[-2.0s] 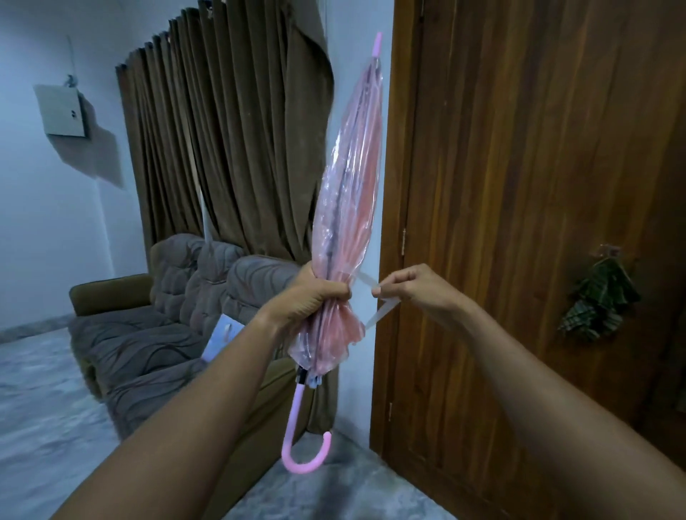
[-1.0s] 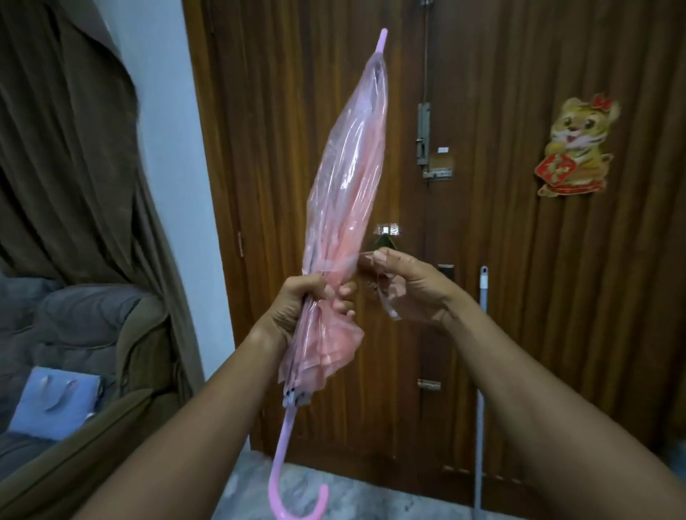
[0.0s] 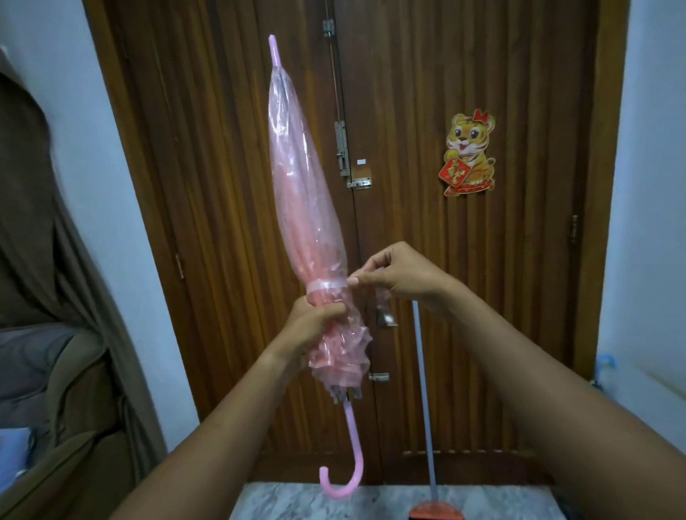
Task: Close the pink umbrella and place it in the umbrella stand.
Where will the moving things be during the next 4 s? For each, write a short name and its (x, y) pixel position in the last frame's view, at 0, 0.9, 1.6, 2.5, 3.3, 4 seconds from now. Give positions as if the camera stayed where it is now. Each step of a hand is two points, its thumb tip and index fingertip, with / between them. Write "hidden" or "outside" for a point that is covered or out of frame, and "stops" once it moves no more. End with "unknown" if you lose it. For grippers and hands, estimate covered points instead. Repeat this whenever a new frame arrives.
pink umbrella: (319, 255) (331, 260) (290, 308) (286, 339) (313, 336) (287, 339)
left hand: (351, 316)/(352, 303) (357, 313)/(339, 320) (303, 315)/(298, 313) (307, 314)/(310, 304) (320, 298)/(335, 299) (303, 332)/(302, 326)
right hand: (347, 281)/(356, 288) (357, 299)/(373, 291) (327, 277)/(335, 275) (316, 265)/(320, 270) (313, 271)/(315, 278) (320, 286)/(336, 296)

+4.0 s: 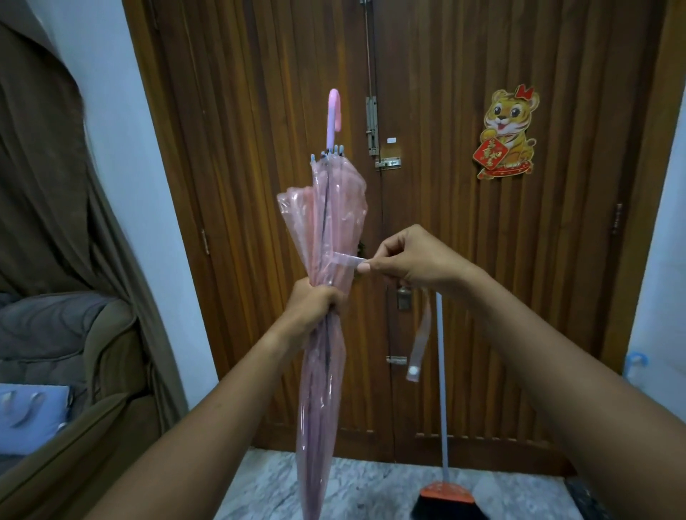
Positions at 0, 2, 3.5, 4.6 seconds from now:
pink umbrella: (324, 316) (365, 322) (359, 333) (371, 334)
left hand: (338, 310)/(338, 304) (381, 287)/(411, 288) (361, 312)/(397, 307) (399, 307)/(398, 286)
right hand: (359, 265)/(375, 276) (395, 249)/(368, 251) (383, 274)/(366, 274) (392, 280)/(387, 275)

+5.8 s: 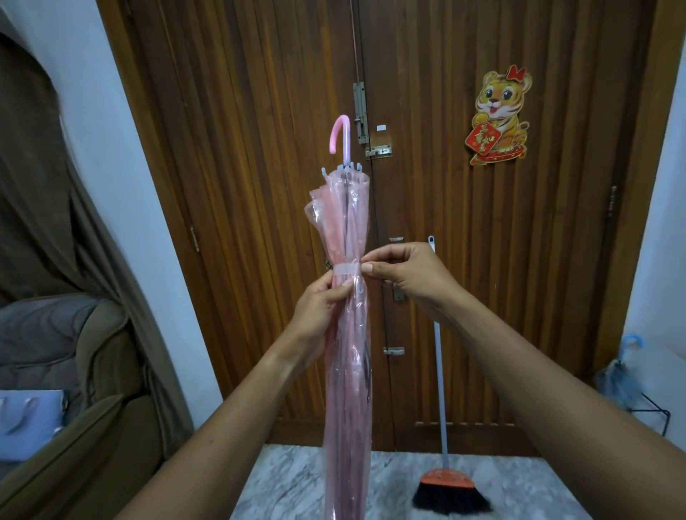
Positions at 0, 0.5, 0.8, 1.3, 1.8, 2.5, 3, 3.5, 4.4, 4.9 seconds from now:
pink umbrella: (348, 327) (350, 327) (355, 329) (379, 328) (444, 322) (517, 307) (558, 271) (624, 283) (602, 365) (600, 367)
left hand: (352, 280)/(361, 265) (339, 270)/(352, 263) (338, 267)/(357, 261) (369, 262)/(397, 266) (428, 255)/(454, 266) (502, 280)/(511, 288) (562, 260)/(566, 254) (624, 281)/(627, 274) (595, 376)/(594, 378) (594, 378)/(589, 375)
right hand: (365, 270)/(362, 263) (357, 271)/(354, 265) (361, 271)/(361, 263) (388, 271)/(389, 266) (445, 266)/(441, 263) (510, 263)/(504, 263) (566, 256)/(570, 255) (633, 282)/(635, 280) (602, 380)/(602, 383) (606, 385)/(611, 385)

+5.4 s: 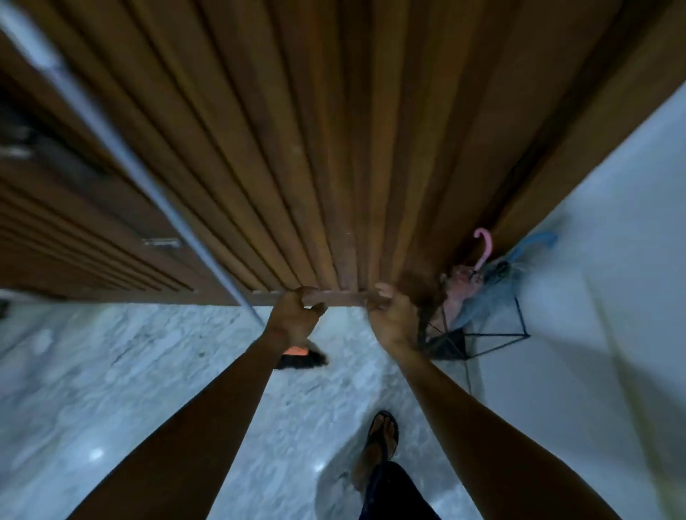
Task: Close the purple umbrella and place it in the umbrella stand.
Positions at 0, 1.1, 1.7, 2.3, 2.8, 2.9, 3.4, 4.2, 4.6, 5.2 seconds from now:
left hand: (323, 309)/(322, 304) outside outside outside outside outside outside unknown
right hand: (371, 299)/(371, 290) outside outside outside outside outside unknown

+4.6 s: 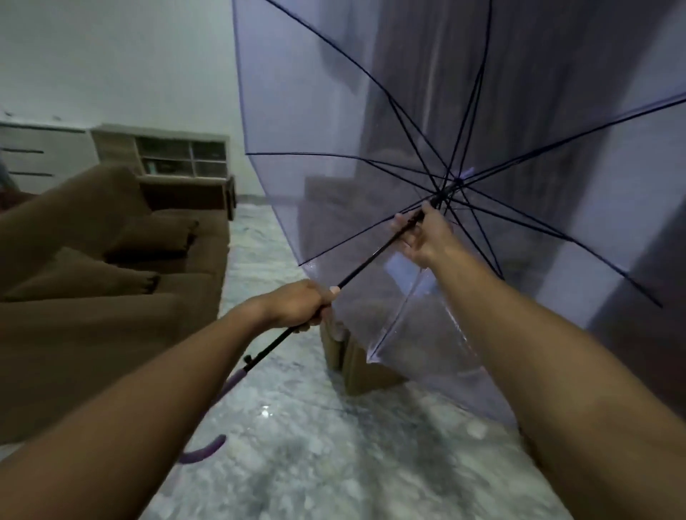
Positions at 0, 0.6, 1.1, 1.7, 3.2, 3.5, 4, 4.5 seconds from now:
left hand: (339, 284)/(318, 309) (640, 457)/(558, 507) unknown
right hand: (424, 204)/(412, 215) outside unknown

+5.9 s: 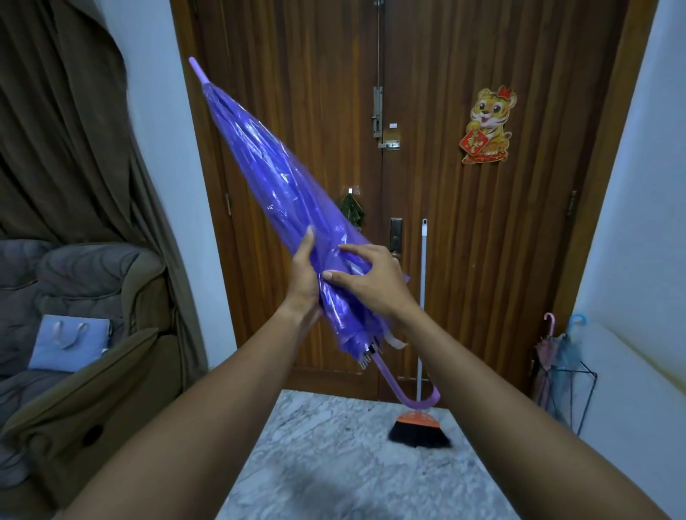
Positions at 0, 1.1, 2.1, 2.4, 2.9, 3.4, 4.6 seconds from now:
purple umbrella: (311, 225) (282, 229) (350, 266) (342, 290) (310, 294) (336, 295) (331, 305)
left hand: (319, 230)/(340, 239) (311, 233)/(314, 245) (371, 289)/(345, 277) (351, 315)/(336, 287) (336, 274)/(324, 271) (368, 283)/(366, 294) (344, 308)/(350, 296)
right hand: (322, 272)/(338, 247) (355, 276)/(348, 296) (387, 247)/(394, 241) (360, 244)/(367, 243) (364, 249)/(364, 261) (371, 244)/(361, 243) (366, 254)/(371, 268)

